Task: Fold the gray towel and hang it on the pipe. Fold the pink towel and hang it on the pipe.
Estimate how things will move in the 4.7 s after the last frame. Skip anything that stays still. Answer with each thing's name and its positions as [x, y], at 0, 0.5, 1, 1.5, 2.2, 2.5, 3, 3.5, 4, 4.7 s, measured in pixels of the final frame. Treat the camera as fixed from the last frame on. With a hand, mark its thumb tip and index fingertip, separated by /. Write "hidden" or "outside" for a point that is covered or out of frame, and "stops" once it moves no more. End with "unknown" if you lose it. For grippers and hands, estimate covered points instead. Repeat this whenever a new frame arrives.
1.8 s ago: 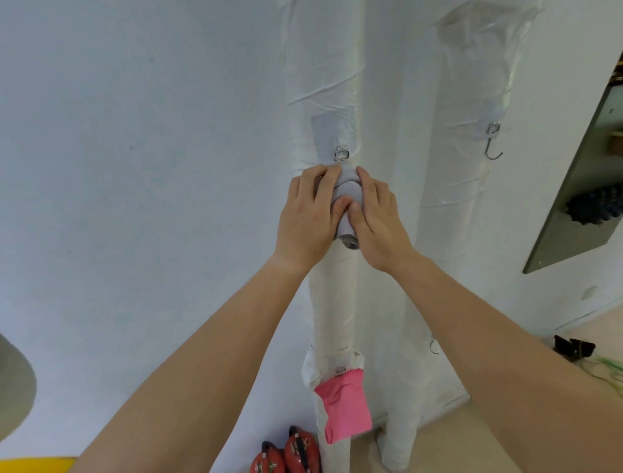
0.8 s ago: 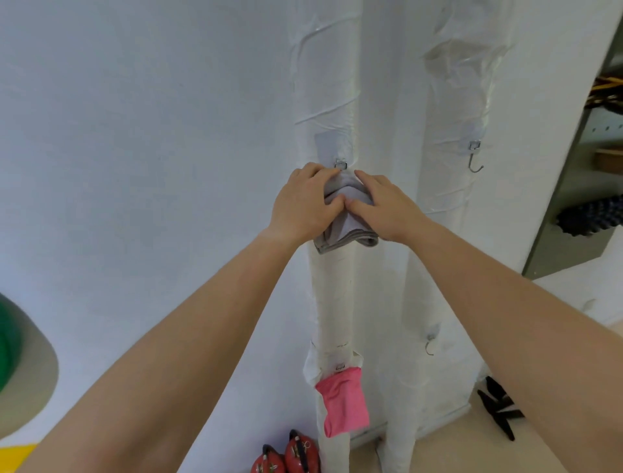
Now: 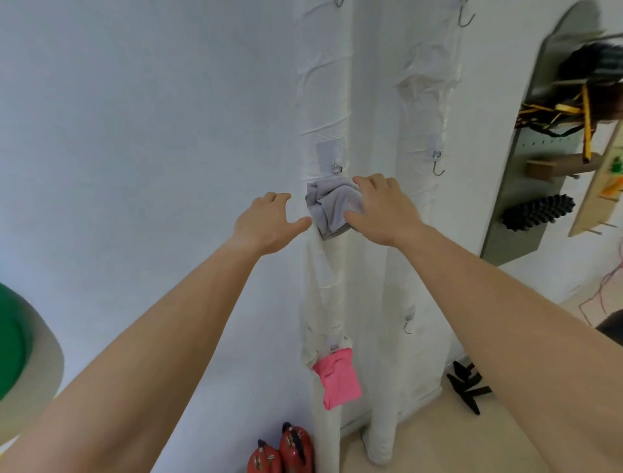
gray towel: [332, 206] [327, 220] [327, 220] hidden hidden hidden hidden hidden hidden hidden
left hand: [308, 216]/[286, 191] [250, 301]/[236, 265] outside/[139, 468] outside outside outside outside outside unknown
right hand: [350, 210]/[358, 180] [309, 310]/[328, 272] outside outside outside outside outside outside unknown

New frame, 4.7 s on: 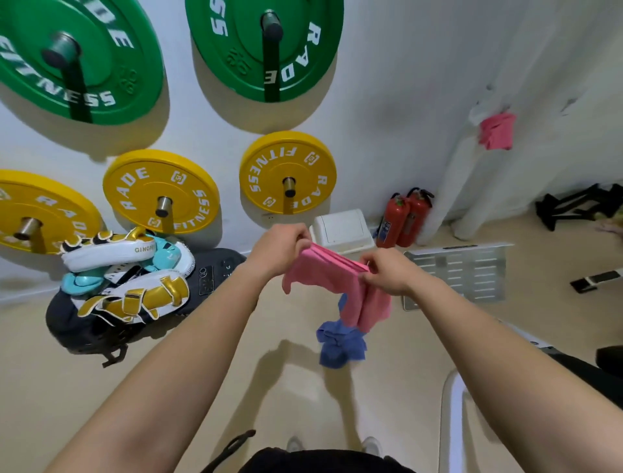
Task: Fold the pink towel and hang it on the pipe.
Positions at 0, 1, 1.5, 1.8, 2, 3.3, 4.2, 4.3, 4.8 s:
pink towel: [341, 280] [343, 306] [342, 281] [336, 289] [328, 304] [336, 281] [337, 309] [339, 308] [346, 302]
left hand: [306, 238]/[308, 244] [341, 257]/[344, 258] [289, 280]/[294, 283] [319, 265]/[317, 253] [335, 265]/[338, 255] [307, 257]/[299, 247] [332, 280]/[328, 271] [332, 276]/[330, 270] [332, 269]/[339, 261]
right hand: [364, 276]/[364, 277] [340, 263]/[335, 259] [363, 257]/[364, 255] [355, 260]/[343, 234] [349, 256]/[337, 240] [365, 274]/[357, 274] [341, 274]/[344, 278] [341, 273]/[341, 276] [333, 263]/[341, 269]

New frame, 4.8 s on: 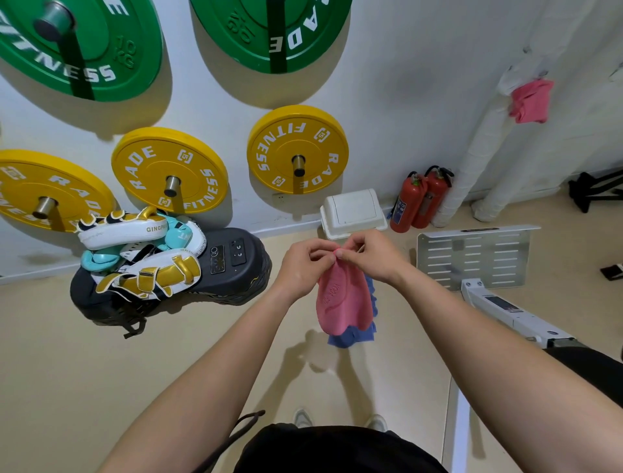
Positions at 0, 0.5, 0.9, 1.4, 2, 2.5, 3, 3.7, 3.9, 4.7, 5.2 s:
pink towel: [344, 295] [321, 294] [305, 284] [307, 286] [312, 270] [313, 277] [327, 262] [337, 256] [338, 280] [330, 290] [324, 291]
left hand: [333, 259]/[340, 250] [309, 249]/[316, 242] [300, 249]/[306, 247] [275, 233]/[281, 229] [263, 237]/[267, 232] [258, 228]/[260, 224] [254, 231]/[255, 227] [269, 229]/[268, 228] [310, 250]/[306, 251] [336, 263]/[334, 256] [320, 264]/[325, 259]
right hand: [334, 252]/[343, 258] [336, 283]/[328, 275] [314, 265]/[317, 257] [350, 279]/[349, 277] [385, 272]/[372, 275] [377, 281]/[382, 285] [379, 249]/[387, 247] [399, 223]/[402, 229] [365, 258]/[373, 262] [341, 272]/[334, 264] [350, 268]/[342, 265]

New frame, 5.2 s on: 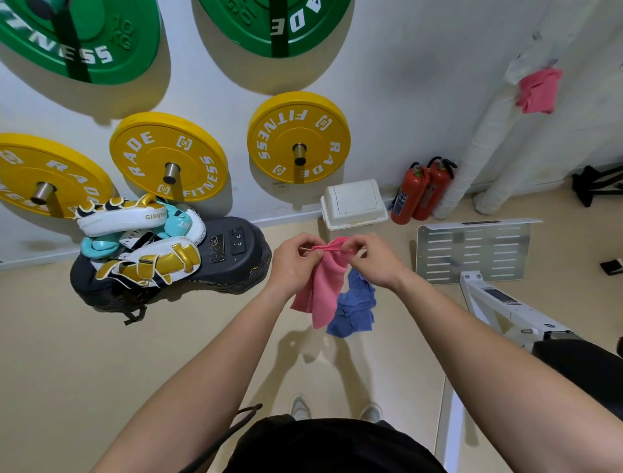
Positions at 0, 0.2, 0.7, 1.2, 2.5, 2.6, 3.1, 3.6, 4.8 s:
pink towel: [323, 280] [320, 275] [332, 267] [328, 239] [327, 284] [325, 278] [330, 265] [331, 277] [362, 262]
left hand: [319, 253]/[325, 248] [312, 251]/[318, 247] [286, 239]/[290, 236] [298, 199]/[291, 196] [327, 270]/[325, 258] [322, 274]/[313, 269] [279, 271]/[275, 274] [313, 272]/[303, 262] [341, 255]/[330, 248]
right hand: [350, 257]/[342, 254] [356, 269]/[352, 263] [351, 246]/[345, 242] [356, 186]/[352, 189] [346, 259]/[350, 252] [346, 252]/[350, 248] [374, 233]/[378, 232] [338, 259]/[350, 266] [391, 252]/[376, 245]

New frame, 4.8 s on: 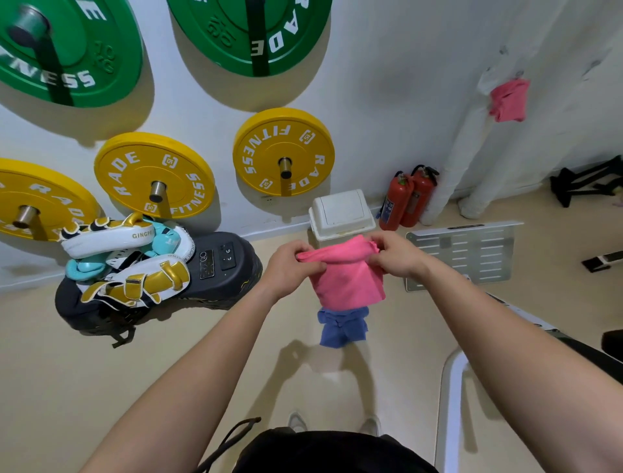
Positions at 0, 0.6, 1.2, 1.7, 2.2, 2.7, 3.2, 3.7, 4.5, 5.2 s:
pink towel: [346, 272] [380, 261] [441, 268] [412, 224] [462, 185] [562, 128] [585, 97] [591, 93] [574, 98] [575, 96]
left hand: [325, 266]/[314, 260] [381, 265]/[364, 247] [446, 253]/[446, 237] [407, 205]/[400, 196] [458, 167]/[447, 158] [564, 106]/[551, 101] [584, 74]/[576, 72] [590, 75]/[581, 75] [578, 83]/[565, 87] [585, 83]/[579, 81]
right hand: [374, 261]/[358, 255] [398, 266]/[398, 246] [454, 257]/[445, 236] [429, 216]/[432, 212] [486, 171]/[496, 164] [596, 108]/[616, 97] [615, 80]/[622, 81] [613, 78]/[619, 77] [589, 85]/[594, 85] [587, 88]/[587, 80]

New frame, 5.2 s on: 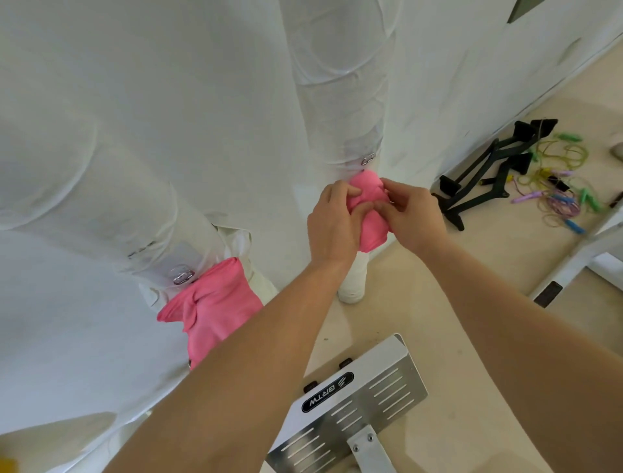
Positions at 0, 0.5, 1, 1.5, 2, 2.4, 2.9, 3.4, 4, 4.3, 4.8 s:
left hand: [368, 200]/[356, 196] [364, 213]/[353, 191] [356, 226]/[339, 193] [348, 213]/[348, 206] [347, 210]/[335, 195] [342, 228]/[316, 192] [226, 424]/[211, 331] outside unknown
right hand: [378, 204]/[371, 181] [369, 224]/[366, 201] [371, 223]/[382, 165] [365, 216]/[371, 175] [365, 217]/[395, 157] [395, 219]/[406, 175] [344, 409]/[371, 317] outside unknown

